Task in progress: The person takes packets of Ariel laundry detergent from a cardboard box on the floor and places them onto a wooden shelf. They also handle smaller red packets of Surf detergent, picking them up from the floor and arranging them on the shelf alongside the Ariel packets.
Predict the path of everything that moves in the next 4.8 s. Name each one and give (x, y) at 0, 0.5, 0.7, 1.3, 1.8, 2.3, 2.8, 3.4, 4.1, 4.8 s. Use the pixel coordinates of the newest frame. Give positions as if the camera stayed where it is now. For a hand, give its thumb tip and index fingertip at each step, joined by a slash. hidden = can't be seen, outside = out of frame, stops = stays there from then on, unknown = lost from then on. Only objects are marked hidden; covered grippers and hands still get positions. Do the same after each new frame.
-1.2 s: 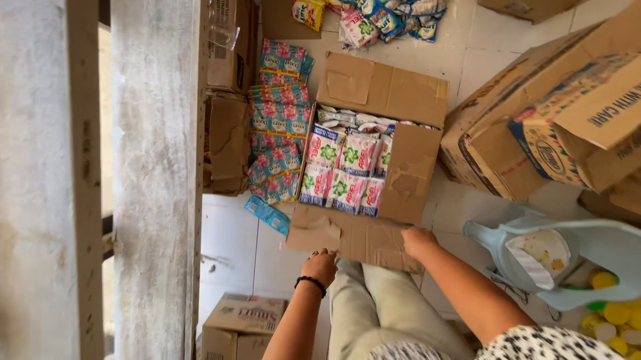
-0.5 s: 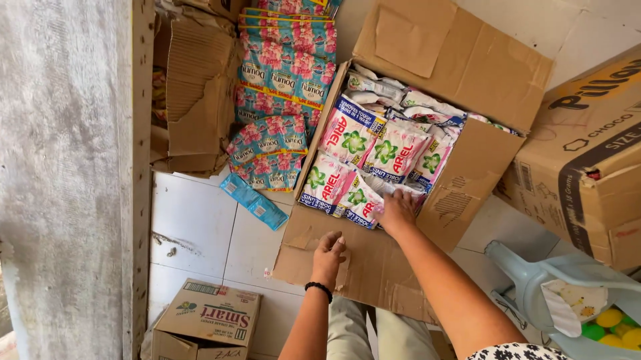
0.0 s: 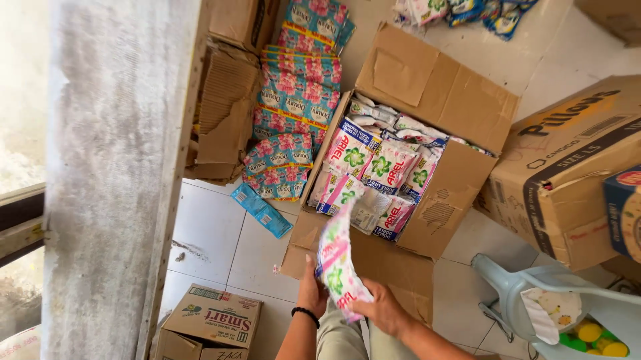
pink and white Ariel detergent sachet strip: (339, 262) outside outside outside hidden hidden hidden hidden outside hidden
left hand: (308, 256)/(328, 258) outside/(365, 344) outside outside unknown
right hand: (349, 305)/(342, 292) outside outside outside outside unknown

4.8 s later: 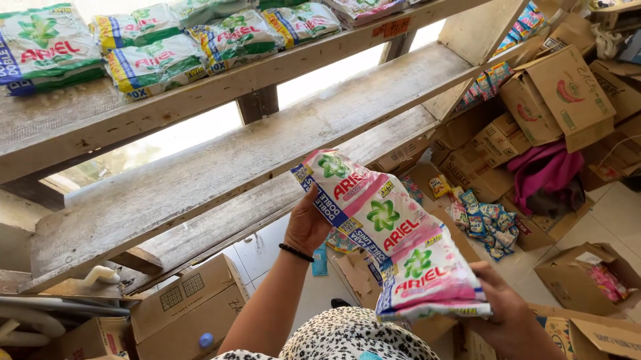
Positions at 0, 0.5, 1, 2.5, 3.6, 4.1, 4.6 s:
pink and white Ariel detergent sachet strip: (393, 232) (431, 198) (425, 191) (337, 188) (121, 152) (36, 61) (59, 82)
left hand: (311, 185)/(330, 178) (361, 148)/(385, 135) (383, 153)/(394, 151) (320, 203)/(326, 188) (89, 203)/outside outside (22, 90)/(15, 87)
right hand: (456, 320)/(448, 288) (470, 259)/(479, 228) (453, 240)/(462, 206) (377, 147)/(351, 144) (184, 180)/(176, 173) (47, 55)/outside (86, 80)/(94, 53)

